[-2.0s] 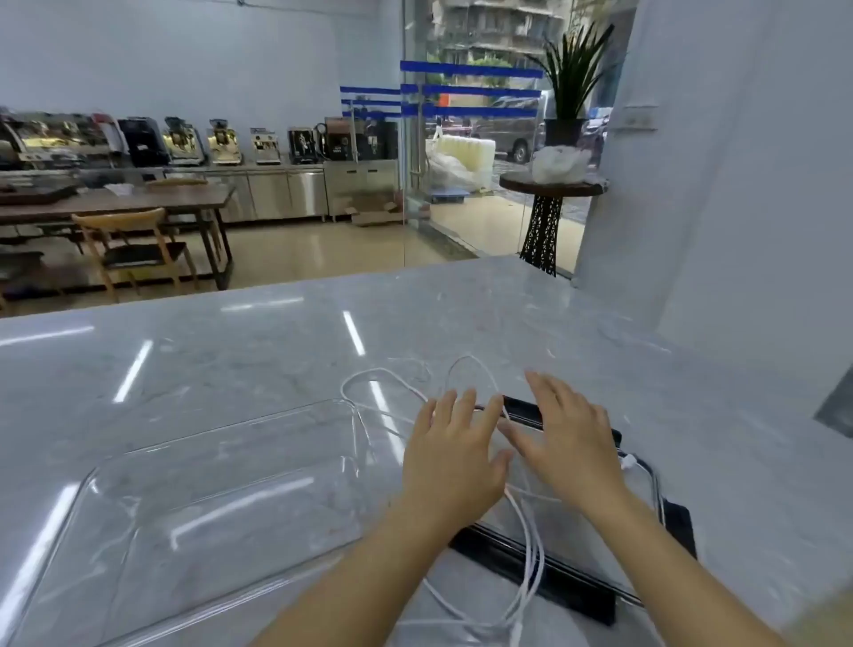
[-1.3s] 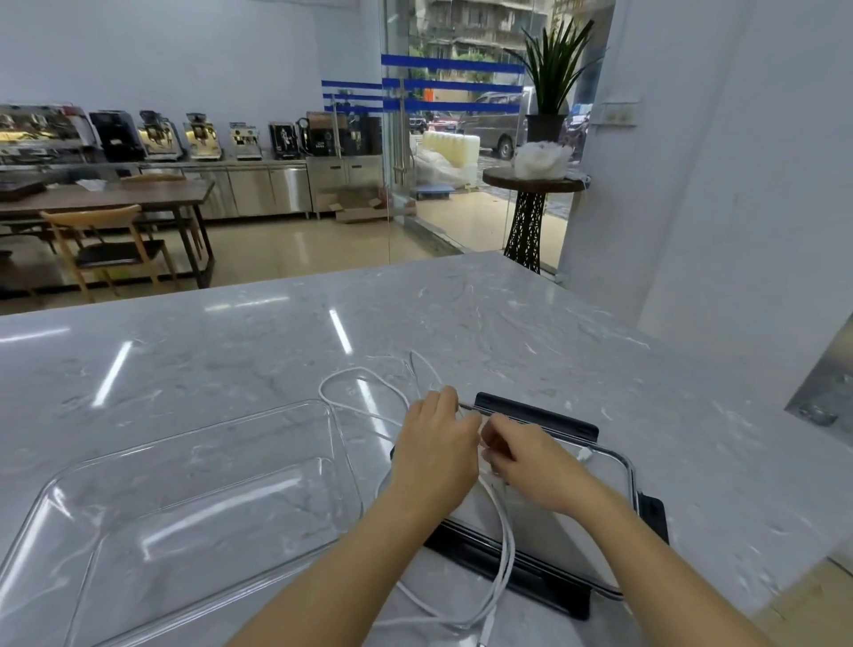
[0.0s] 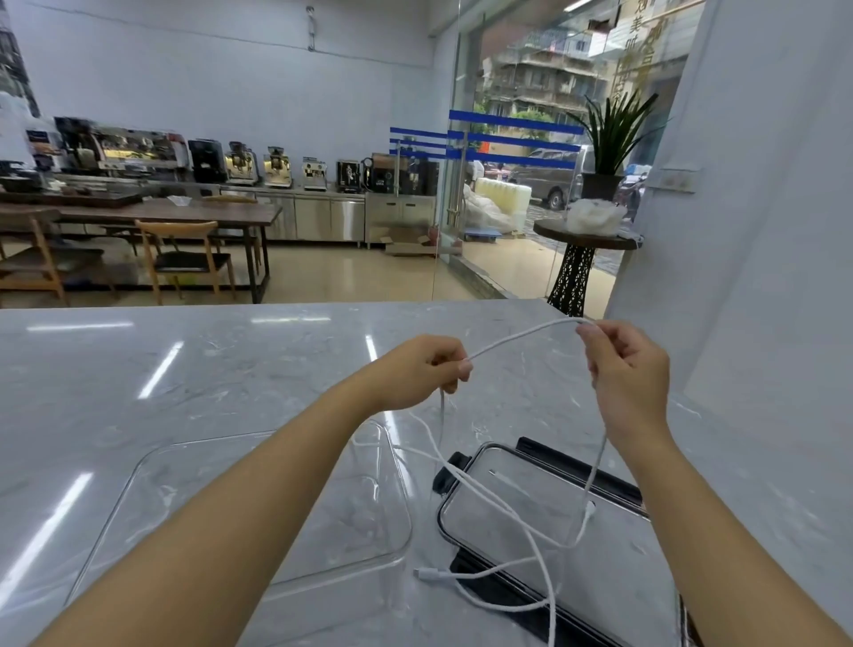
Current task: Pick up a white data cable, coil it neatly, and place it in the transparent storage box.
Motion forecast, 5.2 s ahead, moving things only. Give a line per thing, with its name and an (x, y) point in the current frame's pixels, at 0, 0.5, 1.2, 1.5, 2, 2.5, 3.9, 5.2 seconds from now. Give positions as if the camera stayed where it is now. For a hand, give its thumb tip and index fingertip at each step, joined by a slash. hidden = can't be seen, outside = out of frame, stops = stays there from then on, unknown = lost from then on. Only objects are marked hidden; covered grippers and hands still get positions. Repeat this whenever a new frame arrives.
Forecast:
white data cable: (593, 400) (573, 356) (448, 320) (401, 321) (324, 264) (229, 431) (134, 306) (71, 369)
left hand: (470, 359)/(464, 378) (492, 312)/(473, 324) (418, 268)/(409, 300) (372, 284)/(367, 321) (109, 314)/(160, 333) (64, 345)/(115, 325) (14, 310)/(0, 349) (103, 310)/(139, 350)
right hand: (579, 322)/(575, 344) (577, 238)/(558, 248) (438, 320)/(450, 255) (404, 293)/(397, 291) (393, 292)/(403, 300) (271, 414)/(265, 422) (213, 375)/(223, 361) (114, 348)/(117, 351)

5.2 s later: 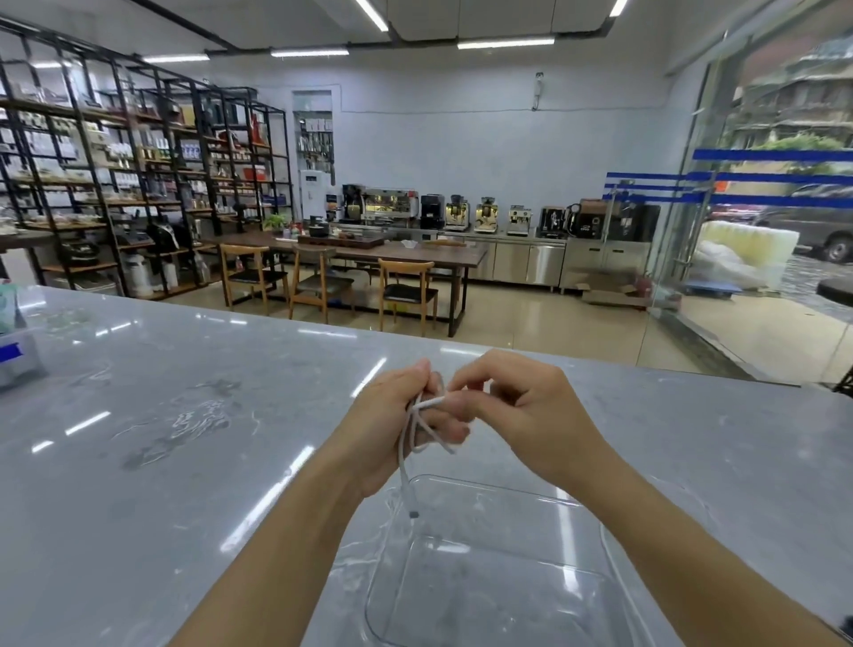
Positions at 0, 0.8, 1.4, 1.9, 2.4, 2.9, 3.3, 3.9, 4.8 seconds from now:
white data cable: (426, 414) (431, 384) (429, 361) (438, 366) (403, 367) (433, 430) (468, 443) (433, 363) (422, 437)
left hand: (427, 357)/(450, 397) (374, 352)/(369, 385) (353, 347)/(356, 377) (366, 338)/(365, 364) (348, 325)/(359, 346) (431, 374)/(446, 407) (450, 389)/(463, 426) (360, 317)/(368, 339) (429, 371)/(448, 412)
right hand: (445, 398)/(448, 401) (494, 399)/(490, 415) (539, 369)/(540, 375) (521, 384)/(531, 401) (532, 434)/(528, 430) (463, 403)/(463, 409) (462, 393)/(488, 400) (527, 386)/(545, 386) (447, 422)/(457, 433)

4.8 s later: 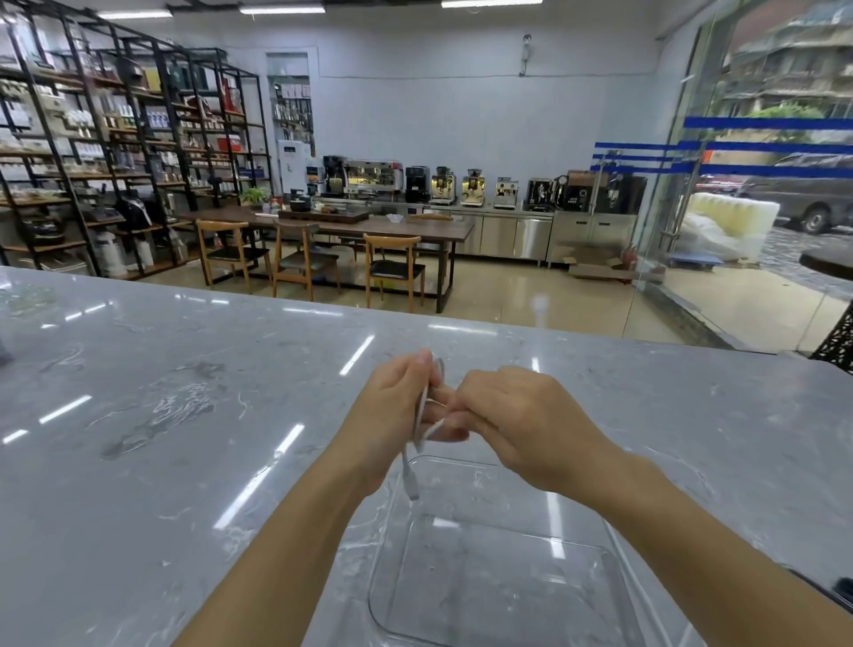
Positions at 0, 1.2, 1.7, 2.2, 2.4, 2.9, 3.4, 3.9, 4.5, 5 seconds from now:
white data cable: (424, 420) (445, 428) (464, 437) (491, 439) (485, 435) (511, 462) (538, 501) (552, 491) (520, 447) (512, 447)
left hand: (429, 349)/(450, 392) (419, 367)/(413, 394) (448, 382)/(443, 410) (475, 381)/(473, 405) (475, 379)/(471, 401) (506, 394)/(503, 421) (514, 430)/(510, 471) (538, 490)/(503, 455) (498, 442)/(494, 435) (484, 452)/(488, 451)
right hand: (452, 404)/(461, 414) (492, 462)/(503, 466) (472, 429)/(500, 429) (489, 444)/(489, 436) (516, 435)/(535, 455) (529, 441)/(523, 452) (527, 448)/(521, 455) (544, 439)/(535, 457) (532, 453)/(523, 431) (531, 495)/(518, 461)

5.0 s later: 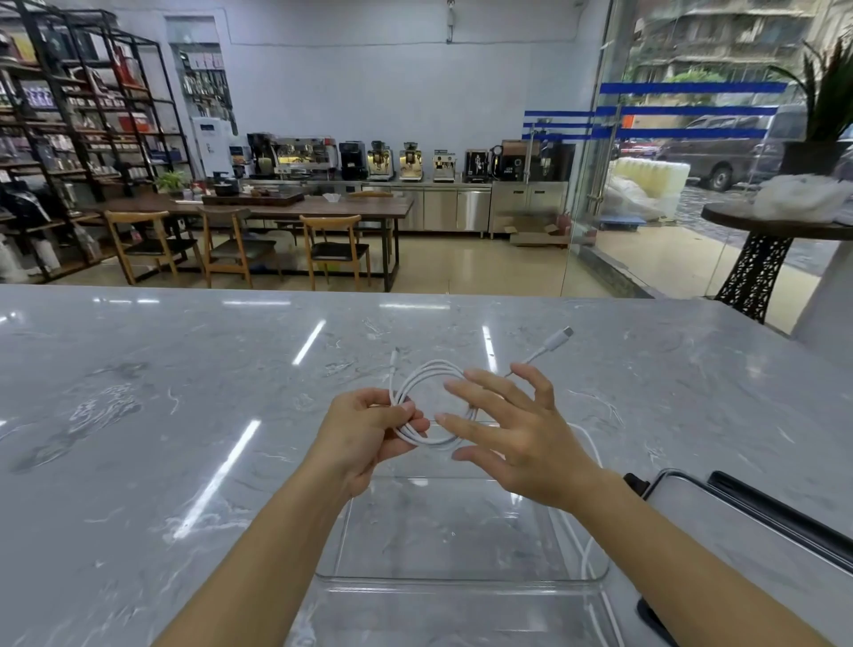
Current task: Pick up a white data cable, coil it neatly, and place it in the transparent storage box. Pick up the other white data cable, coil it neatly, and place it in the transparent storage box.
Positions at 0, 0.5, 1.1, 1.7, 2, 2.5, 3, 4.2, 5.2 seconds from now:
white data cable: (435, 400) (454, 402) (461, 415) (459, 422) (462, 432) (429, 473) (408, 513) stops
white data cable: (584, 547) (584, 547) (584, 547) (584, 547) (584, 547) (584, 547) (584, 547) outside outside
left hand: (410, 409)/(413, 407) (431, 404)/(435, 399) (434, 398)/(442, 400) (429, 402)/(444, 386) (441, 415)/(449, 392) (414, 459)/(414, 431) (374, 471)/(382, 460) (671, 474)/(657, 447) (762, 602)/(738, 606)
right hand: (452, 439)/(439, 411) (468, 399)/(488, 356) (468, 407)/(470, 378) (462, 392)/(470, 375) (460, 407)/(473, 389) (447, 462)/(456, 453) (425, 492)/(434, 485) (651, 482)/(645, 461) (763, 596)/(759, 581)

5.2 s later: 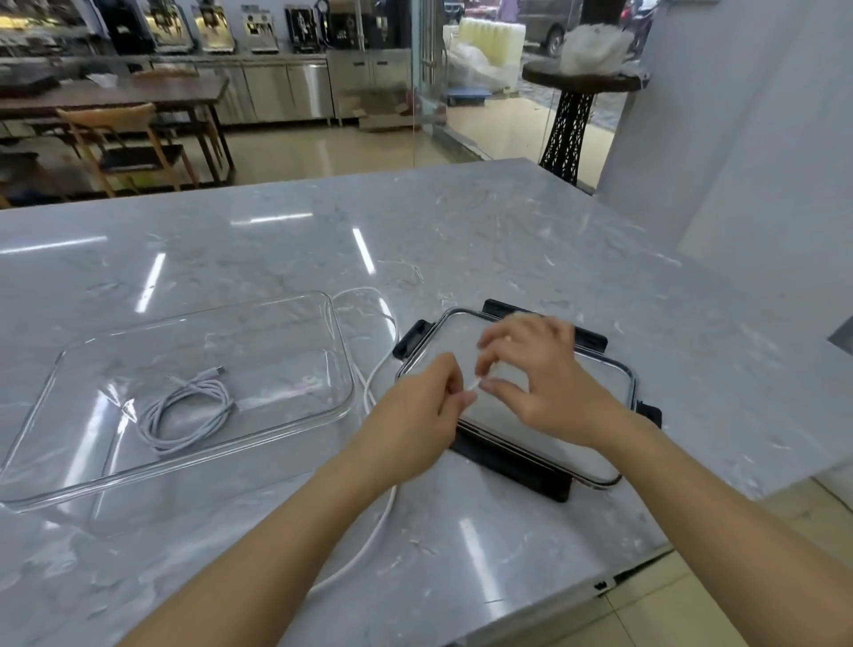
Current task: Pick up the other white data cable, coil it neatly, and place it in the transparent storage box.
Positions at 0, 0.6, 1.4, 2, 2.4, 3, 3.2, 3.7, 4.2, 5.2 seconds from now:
white data cable: (393, 487) (288, 364) hidden outside outside outside outside outside hidden outside
left hand: (475, 383)/(458, 392) (324, 168)/(300, 166) (76, 185)/(73, 230) outside (17, 243)/(77, 264) (60, 230)/(113, 265) (52, 245)/(78, 273) (18, 214)/outside outside outside
right hand: (479, 379)/(478, 369) (363, 259)/(362, 278) (269, 149)/(305, 130) (186, 176)/(215, 188) (50, 272)/(93, 273) (85, 220)/(77, 222) (74, 228)/(41, 206) (114, 253)/(110, 235) (140, 34)/(152, 26) (291, 185)/(289, 189)

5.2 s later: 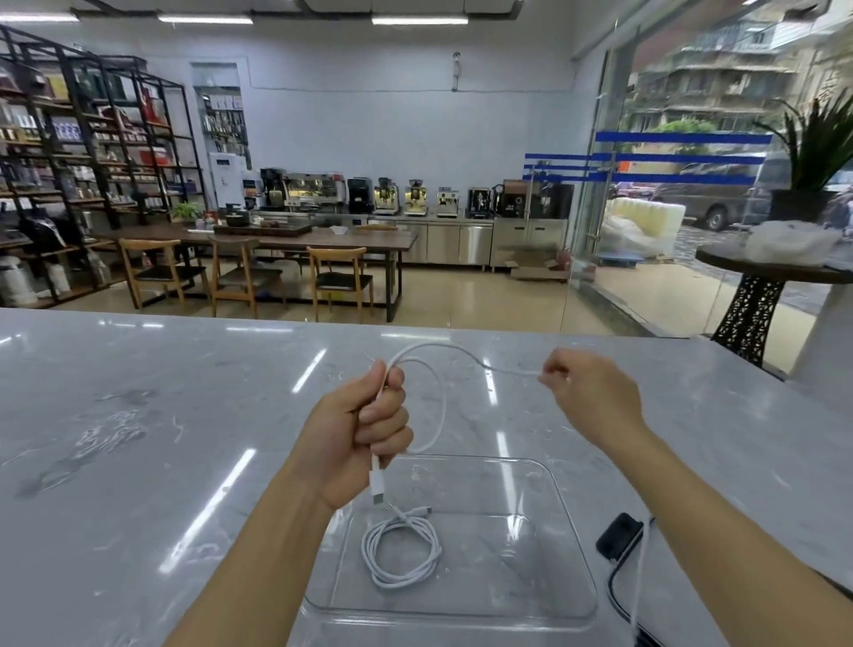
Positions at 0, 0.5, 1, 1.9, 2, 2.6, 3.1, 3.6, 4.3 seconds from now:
white data cable: (446, 374) (427, 365) (380, 398) (395, 425) (398, 426) (387, 380) (356, 392) (391, 453) (392, 429)
left hand: (386, 362)/(402, 385) (377, 353)/(390, 377) (334, 343)/(353, 364) (375, 382)/(376, 423) (379, 388)/(372, 426) (328, 345)/(318, 383) (323, 336)/(335, 373) (400, 380)/(430, 429) (355, 390)/(346, 441)
right hand: (544, 370)/(541, 372) (464, 377)/(468, 368) (461, 467)/(450, 470) (402, 389)/(398, 407) (405, 389)/(406, 411) (465, 388)/(463, 377) (446, 445)/(440, 443) (390, 421)/(400, 417) (406, 390)/(390, 419)

